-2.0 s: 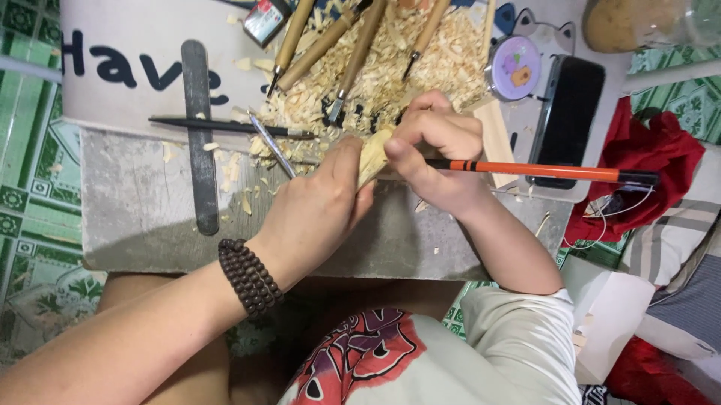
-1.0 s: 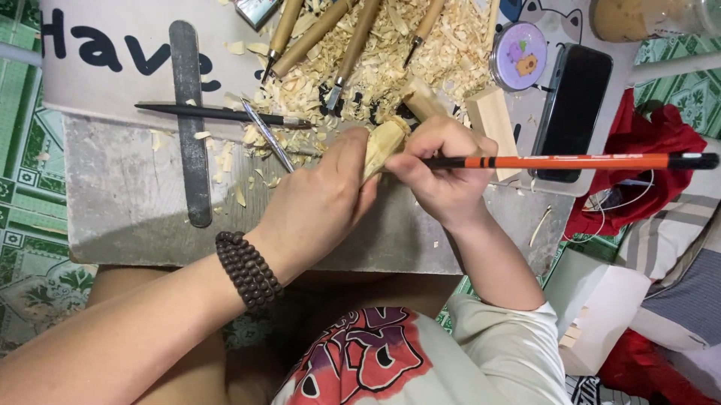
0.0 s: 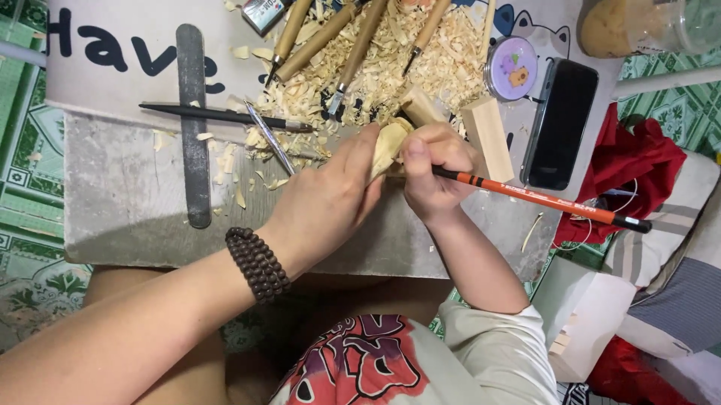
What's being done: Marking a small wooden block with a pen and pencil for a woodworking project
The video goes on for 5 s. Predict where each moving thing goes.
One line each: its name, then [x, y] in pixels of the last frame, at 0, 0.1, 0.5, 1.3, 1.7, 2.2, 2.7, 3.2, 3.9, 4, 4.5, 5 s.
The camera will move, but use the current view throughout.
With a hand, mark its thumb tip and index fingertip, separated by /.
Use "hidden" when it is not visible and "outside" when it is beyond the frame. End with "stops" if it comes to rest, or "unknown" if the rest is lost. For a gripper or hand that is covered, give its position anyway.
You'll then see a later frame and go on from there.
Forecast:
small carved wooden piece: [385, 152] [385, 151] [385, 152] [386, 152] [386, 151] [387, 151] [389, 151] [390, 152] [389, 156] [392, 156] [407, 143] [384, 159]
orange and black pencil: [530, 197] [526, 195] [525, 189] [530, 190] [528, 193] [532, 191] [538, 191] [537, 189] [415, 110] [363, 81] [326, 68] [326, 68]
clear blue ballpoint pen: [270, 138] [270, 138] [270, 138] [270, 138] [270, 138] [270, 138] [270, 138] [270, 138] [270, 138] [270, 138] [361, 131] [495, 120]
left hand: [375, 179]/[376, 125] [375, 178]/[376, 126] [376, 177]/[376, 127] [376, 177]/[375, 129] [374, 177]/[375, 126] [376, 176]/[375, 128] [376, 179]/[369, 125] [374, 182]/[373, 125] [374, 182]/[367, 131] [375, 183]/[367, 128] [380, 190]/[383, 146] [368, 187]/[373, 133]
right hand: [412, 136]/[417, 167] [409, 132]/[414, 167] [407, 129]/[413, 164] [409, 128]/[416, 166] [410, 127]/[414, 163] [411, 125]/[416, 162] [422, 127]/[425, 154] [420, 128]/[426, 154] [419, 56]/[403, 28] [403, 48]/[394, 26] [278, 131]/[272, 105] [485, 79]/[540, 21]

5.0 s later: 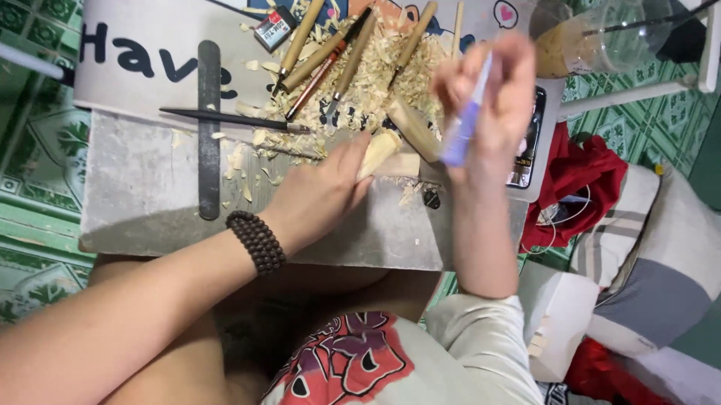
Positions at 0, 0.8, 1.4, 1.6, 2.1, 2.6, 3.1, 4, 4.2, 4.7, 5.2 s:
clear blue ballpoint pen: [469, 113] [463, 160] stops
right hand: [460, 80]/[498, 40] [399, 126]/[415, 156] [391, 127]/[409, 161] [391, 132]/[407, 158] [391, 132]/[409, 158] [394, 129]/[413, 158] [398, 128]/[415, 157] [392, 131]/[409, 160] [402, 127]/[416, 156] [394, 130]/[412, 156] [393, 130]/[412, 157]

